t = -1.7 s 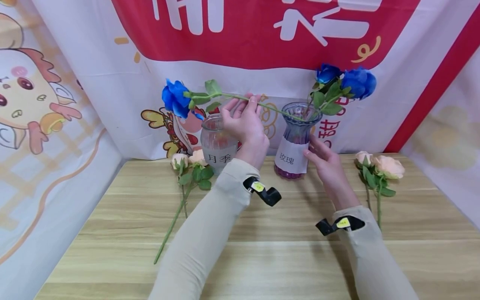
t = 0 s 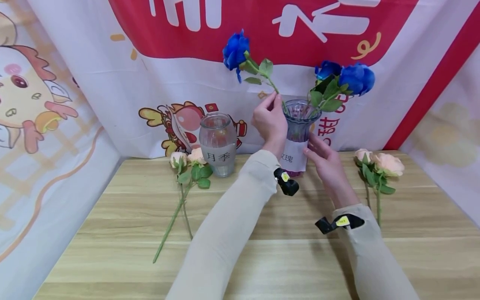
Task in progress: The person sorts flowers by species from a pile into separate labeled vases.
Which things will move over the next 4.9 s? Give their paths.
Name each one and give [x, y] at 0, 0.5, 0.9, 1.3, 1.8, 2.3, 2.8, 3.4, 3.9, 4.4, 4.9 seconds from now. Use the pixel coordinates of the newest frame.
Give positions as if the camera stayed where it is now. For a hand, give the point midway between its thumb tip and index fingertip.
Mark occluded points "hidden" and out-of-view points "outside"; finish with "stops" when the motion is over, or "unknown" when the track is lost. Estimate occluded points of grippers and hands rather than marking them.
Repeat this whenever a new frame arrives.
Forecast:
blue rose: [257, 70] [276, 69] [281, 74] [278, 80] stops
left hand: [275, 92] [284, 95] [285, 100] [279, 107] [224, 106] [201, 116] [204, 120] stops
right hand: [304, 138] [304, 139] [304, 139] [304, 139] [304, 139] [304, 139] [303, 140] [304, 140] [309, 139] [343, 140] [397, 152]

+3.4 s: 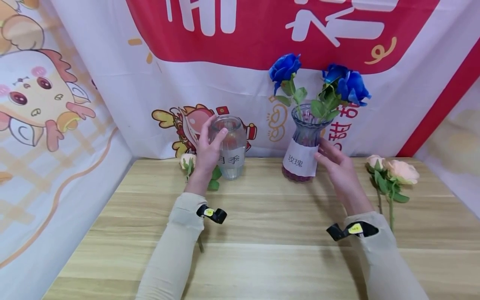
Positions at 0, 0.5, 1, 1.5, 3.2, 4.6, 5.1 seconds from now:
open peach rose: [392, 192] [392, 192] [392, 192] [392, 192] [392, 192] [389, 193] [377, 185]
right hand: [315, 144] [320, 143] [356, 145] [413, 158] [400, 199] [387, 196] unknown

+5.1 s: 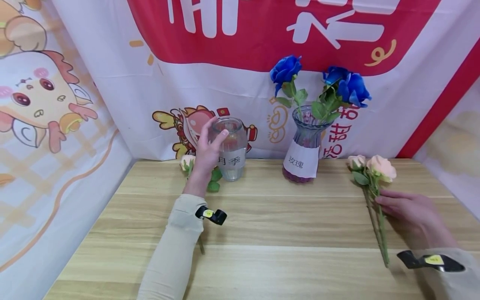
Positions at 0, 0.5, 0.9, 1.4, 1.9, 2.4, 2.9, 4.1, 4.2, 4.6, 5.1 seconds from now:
open peach rose: [385, 185] [377, 175] [377, 170] [381, 165] [388, 156] [387, 149] [381, 145] [357, 124] [354, 123] [344, 117] [331, 114]

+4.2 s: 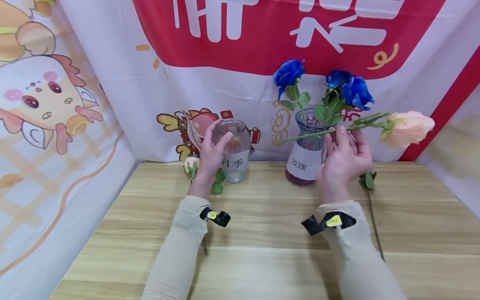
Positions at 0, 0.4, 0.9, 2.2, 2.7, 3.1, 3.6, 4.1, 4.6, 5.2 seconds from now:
open peach rose: [357, 126] [347, 119] [335, 116] [293, 107] [274, 103] [257, 100] [245, 104] [240, 116] [245, 119] [245, 119]
right hand: [342, 124] [335, 119] [320, 116] [273, 110] [256, 111] [244, 108] [237, 113] [239, 122] [269, 143] [316, 158]

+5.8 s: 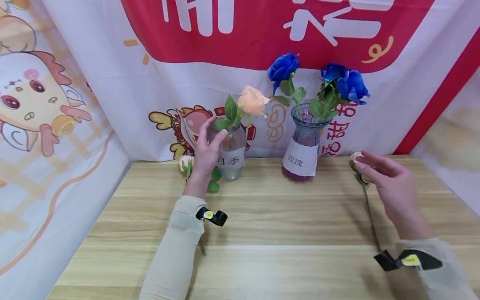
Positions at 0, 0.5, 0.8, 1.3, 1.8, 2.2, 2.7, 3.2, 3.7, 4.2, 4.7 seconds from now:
pale pink rosebud: [364, 184] [364, 184] [364, 184] [362, 184] [367, 167] [371, 151] [379, 149] [380, 138] [376, 118] [341, 109] [308, 96]
right hand: [355, 157] [362, 179] [360, 189] [358, 191] unknown

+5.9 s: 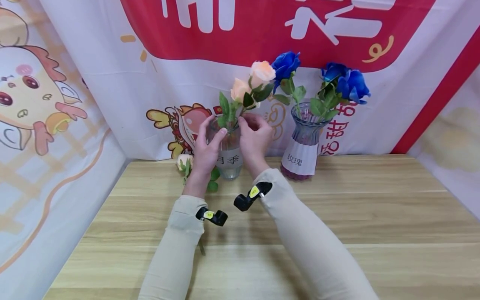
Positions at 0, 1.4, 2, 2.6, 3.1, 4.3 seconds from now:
pale pink rosebud: [249, 97] [238, 115] stops
cream rosebud: [185, 171] [185, 171] [185, 171] [185, 171] [190, 183] [179, 162]
left hand: [215, 121] [193, 130] [178, 180] [187, 196] [187, 191] [180, 168]
right hand: [238, 115] [240, 150] stops

